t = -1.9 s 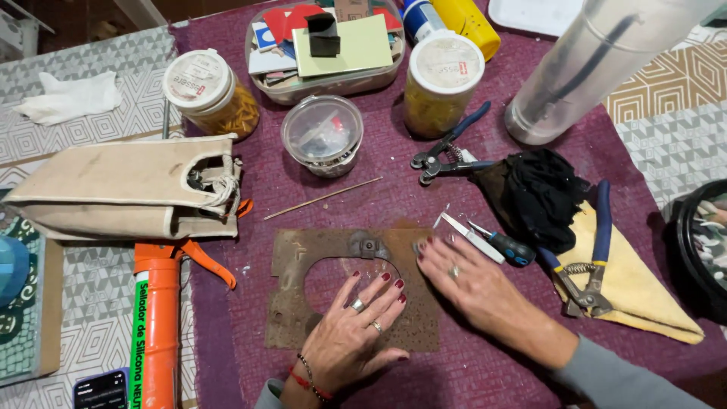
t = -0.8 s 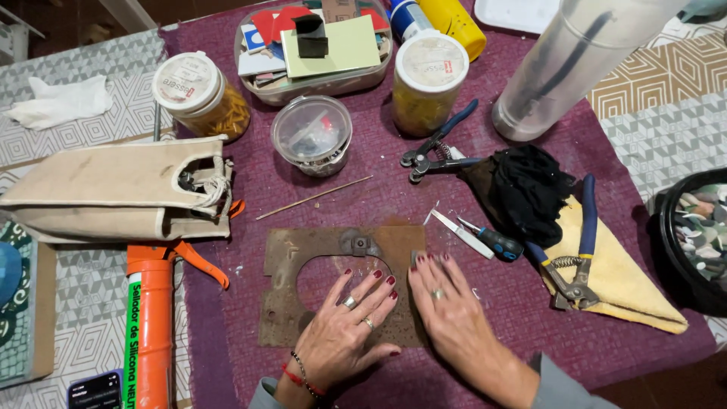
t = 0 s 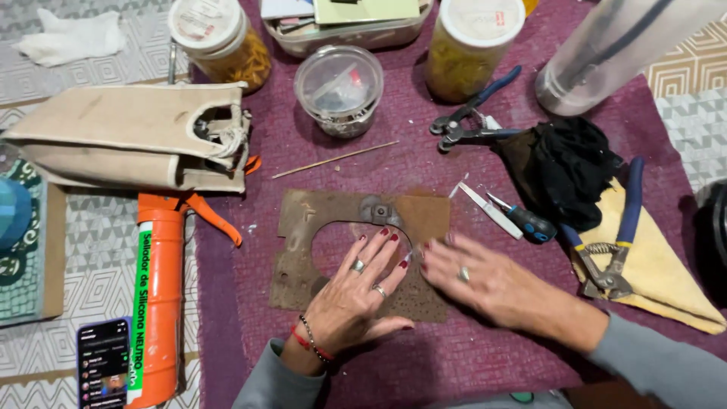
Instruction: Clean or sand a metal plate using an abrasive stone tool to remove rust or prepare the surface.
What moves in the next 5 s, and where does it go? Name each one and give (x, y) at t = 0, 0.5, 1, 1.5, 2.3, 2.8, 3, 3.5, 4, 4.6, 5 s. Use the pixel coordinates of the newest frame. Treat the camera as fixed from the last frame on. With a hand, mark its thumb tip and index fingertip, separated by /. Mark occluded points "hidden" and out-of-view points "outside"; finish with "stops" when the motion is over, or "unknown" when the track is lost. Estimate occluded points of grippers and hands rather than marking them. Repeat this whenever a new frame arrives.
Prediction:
right hand: (458, 294)/(427, 270) (464, 276)/(436, 256) (452, 278)/(430, 263) (457, 282)/(428, 262) (464, 282)/(428, 276) (454, 311)/(423, 286) (455, 277)/(429, 255) (466, 301)/(433, 285) (457, 279)/(431, 251) (473, 316)/(442, 293) (455, 334)/(438, 297)

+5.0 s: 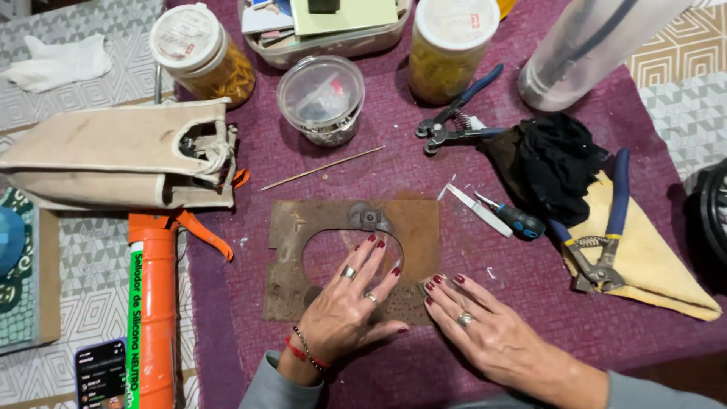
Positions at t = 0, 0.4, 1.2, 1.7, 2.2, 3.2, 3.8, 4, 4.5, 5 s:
small gray abrasive piece: (426, 291) (430, 289) (434, 256) (431, 240) (435, 244) (422, 204) (424, 220) (422, 290) (426, 270) (434, 314)
right hand: (450, 338)/(431, 301) (437, 339)/(426, 304) (442, 300)/(432, 266) (440, 282)/(427, 251) (445, 285)/(433, 253) (433, 242)/(420, 211) (444, 264)/(426, 230) (447, 330)/(423, 300) (448, 314)/(424, 281) (465, 364)/(437, 329)

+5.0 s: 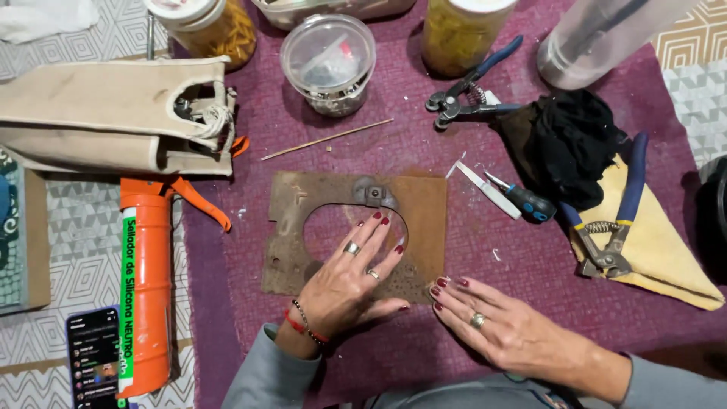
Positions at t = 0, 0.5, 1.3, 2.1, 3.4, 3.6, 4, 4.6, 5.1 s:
rusty metal plate with oval hole: (354, 236) (354, 236) (354, 236) (355, 238) (354, 237) (359, 231) (359, 234) (337, 231) (349, 219)
small gray abrasive piece: (437, 290) (433, 213) (425, 210) (405, 232) (436, 259) (492, 202) (481, 199) (499, 194) (470, 209)
left hand: (406, 304)/(402, 248) (404, 301)/(401, 248) (404, 303)/(402, 247) (406, 300)/(403, 245) (407, 303)/(398, 249) (401, 295)/(381, 251) (388, 295)/(372, 259) (396, 251)/(365, 239) (411, 261)/(385, 227)
right hand: (467, 339)/(440, 305) (443, 255)/(427, 224) (445, 244)/(421, 218) (428, 275)/(408, 239) (468, 286)/(438, 259) (518, 225)/(498, 190) (517, 197)/(482, 175) (519, 205)/(506, 177) (485, 226)/(479, 194)

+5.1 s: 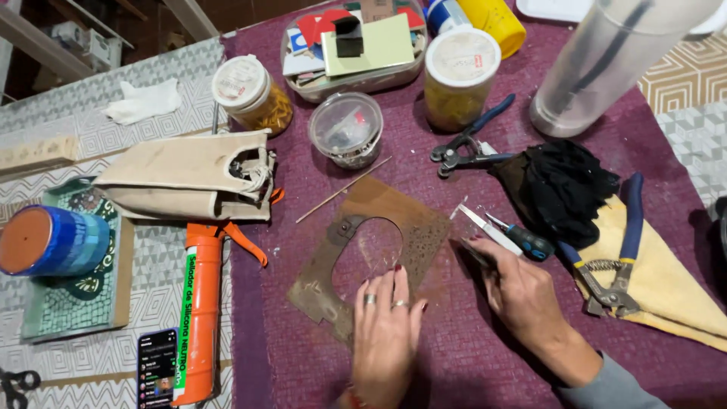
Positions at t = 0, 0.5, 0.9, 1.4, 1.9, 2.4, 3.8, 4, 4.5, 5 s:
rusty metal plate with oval hole: (369, 261) (383, 274) (385, 273) (387, 270) (386, 271) (389, 268) (386, 271) stops
small gray abrasive piece: (474, 254) (449, 247) (444, 255) (443, 256) (447, 262) (432, 275) (450, 245) (426, 286) (447, 254) (445, 273)
left hand: (424, 302)/(400, 270) (377, 281)/(368, 249) (367, 274)/(363, 247) (373, 277)/(363, 245) (373, 280)/(361, 238) (379, 286)/(342, 226) (374, 286)/(341, 230) stops
right hand: (489, 271)/(480, 241) (454, 258)/(446, 254) (448, 266)/(438, 259) (446, 271)/(435, 259) (452, 283)/(437, 267) (436, 289)/(428, 281) (461, 268)/(446, 249) (441, 312)/(423, 296) (457, 277)/(446, 262) (449, 289)/(441, 277)

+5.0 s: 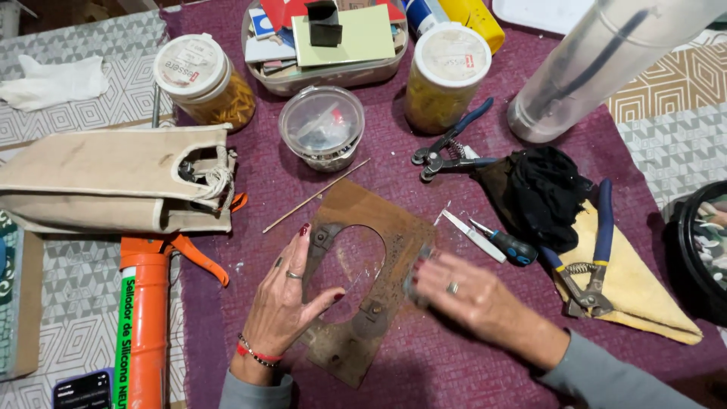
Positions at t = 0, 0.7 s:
small gray abrasive piece: (420, 277) (433, 251)
right hand: (425, 294)/(416, 282) (447, 277)/(431, 256)

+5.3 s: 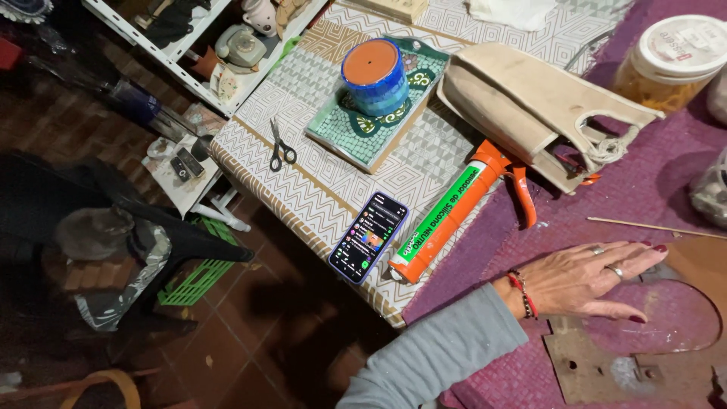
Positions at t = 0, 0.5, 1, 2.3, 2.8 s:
rusty metal plate with oval hole: (665, 324) (667, 319) (661, 317) (684, 326) (684, 326)
small gray abrasive piece: hidden hidden (725, 373) outside outside
left hand: (641, 316)/(661, 250) (638, 310)/(660, 245) (637, 305)/(655, 242) outside outside

